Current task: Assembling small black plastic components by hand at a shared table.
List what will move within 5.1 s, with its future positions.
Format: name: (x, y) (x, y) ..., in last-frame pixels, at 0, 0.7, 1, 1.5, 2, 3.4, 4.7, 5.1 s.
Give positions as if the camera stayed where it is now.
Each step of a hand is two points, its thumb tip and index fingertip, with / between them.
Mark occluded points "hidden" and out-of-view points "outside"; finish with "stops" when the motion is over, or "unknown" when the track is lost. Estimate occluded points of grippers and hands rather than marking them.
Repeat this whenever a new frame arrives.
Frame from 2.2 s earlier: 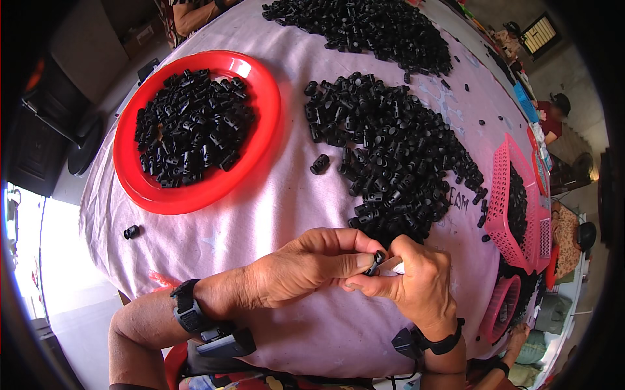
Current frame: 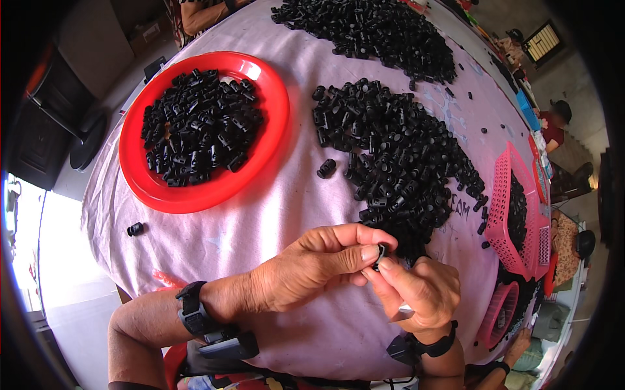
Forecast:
small knife with white handle: (405, 309) (402, 267) (400, 266) (400, 265) (399, 266) (399, 270) (416, 286) (413, 293)
left hand: (375, 248)/(391, 244) (374, 251)/(394, 249) (374, 250)/(393, 252) (373, 253)/(392, 250) (374, 254)/(393, 251) (372, 262)/(390, 255) (373, 253)/(382, 243) (370, 248)/(382, 238)
right hand: (376, 272)/(386, 259) (354, 280)/(395, 265) (354, 281)/(397, 266) (352, 281)/(398, 264) (351, 283)/(397, 265) (351, 284)/(400, 270) (384, 262)/(387, 241) (376, 270)/(385, 242)

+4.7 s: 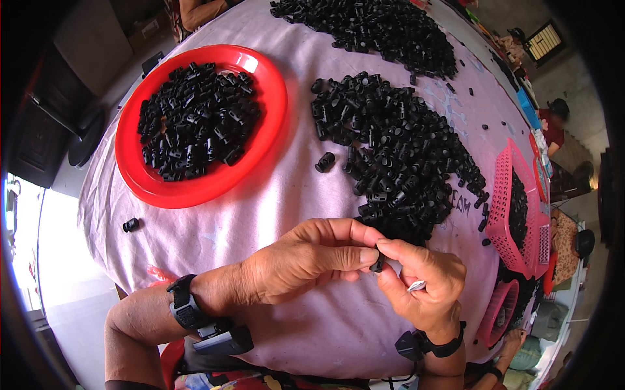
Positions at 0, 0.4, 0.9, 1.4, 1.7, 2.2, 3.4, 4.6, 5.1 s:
small knife with white handle: (416, 287) (413, 294) (401, 309) (405, 267) (402, 266) (399, 266) (399, 266) (396, 295) (397, 299)
left hand: (372, 253)/(382, 242) (369, 248)/(381, 238) (368, 247)/(387, 238) (370, 257)/(391, 245) (369, 261)/(391, 249) (369, 261)/(391, 251) (370, 261)/(388, 252) (368, 242)/(382, 237) (367, 243)/(382, 236)
right hand: (383, 262)/(387, 241) (375, 271)/(384, 242) (374, 271)/(384, 257) (354, 281)/(395, 264) (353, 281)/(396, 266) (352, 280)/(397, 267) (351, 281)/(398, 268) (366, 265)/(387, 242) (366, 266)/(383, 249)

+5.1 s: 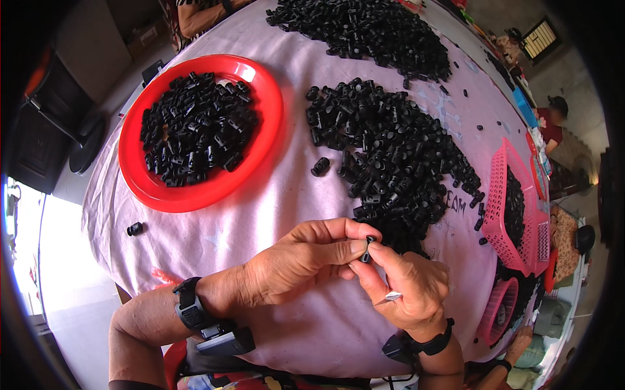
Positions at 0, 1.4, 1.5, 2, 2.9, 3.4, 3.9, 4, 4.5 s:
small black plastic component: (367, 250) (373, 244) (347, 215) hidden hidden hidden hidden hidden hidden
small black plastic component: hidden hidden hidden hidden (378, 243) (383, 247) (380, 260) stops
small knife with white handle: (392, 296) (430, 279) (427, 265) (390, 250) (412, 282) (420, 274) (423, 267) stops
left hand: (361, 242)/(376, 237) (365, 246)/(377, 233) (332, 214)/(343, 196) (233, 159)/(229, 117) (370, 241)/(386, 240) (366, 244)/(378, 235) (367, 251)/(382, 249) (366, 251)/(381, 247) (367, 255)/(385, 250)
right hand: (360, 265)/(376, 248) (401, 248)/(413, 239) (403, 236)/(412, 230) (378, 252)/(387, 237) (378, 257)/(390, 236) (381, 257)/(392, 239) (389, 248)/(391, 237) (387, 252)/(390, 238) (386, 255)/(386, 239)

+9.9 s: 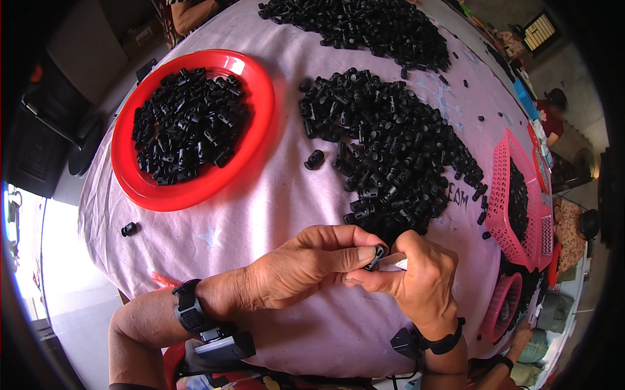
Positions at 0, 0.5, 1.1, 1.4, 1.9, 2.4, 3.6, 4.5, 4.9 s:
small black plastic component: (376, 257) (376, 257) (376, 259) (376, 257) (376, 257) (372, 255) (371, 243) (374, 257) (375, 254)
small knife with white handle: (398, 261) (398, 262) (397, 264) (398, 261) (397, 261) (413, 274) (391, 306) (397, 267) (397, 261)
left hand: (370, 249)/(383, 246) (369, 248)/(383, 246) (370, 251)/(383, 247) (367, 249)/(382, 246) (365, 253)/(383, 248) (367, 245)/(381, 247) (364, 238)/(382, 234) (369, 250)/(390, 245) (371, 246)/(390, 242)
right hand: (348, 280)/(405, 262) (348, 281)/(403, 261) (349, 283)/(404, 265) (348, 281)/(404, 263) (346, 280)/(402, 264) (377, 259)/(388, 234) (376, 264)/(379, 248) (349, 283)/(391, 260) (349, 278)/(393, 260)

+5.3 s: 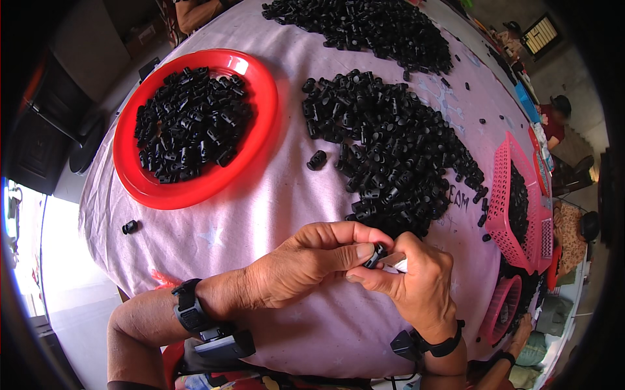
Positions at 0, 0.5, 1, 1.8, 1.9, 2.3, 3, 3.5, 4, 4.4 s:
small knife with white handle: (397, 263) (395, 262) (393, 265) (392, 264) (408, 269) (423, 269) (416, 268) stops
right hand: (351, 274)/(396, 265) (349, 276)/(394, 261) (348, 278)/(390, 263) (348, 279)/(391, 262) (357, 276)/(395, 263) (382, 257)/(386, 239) stops

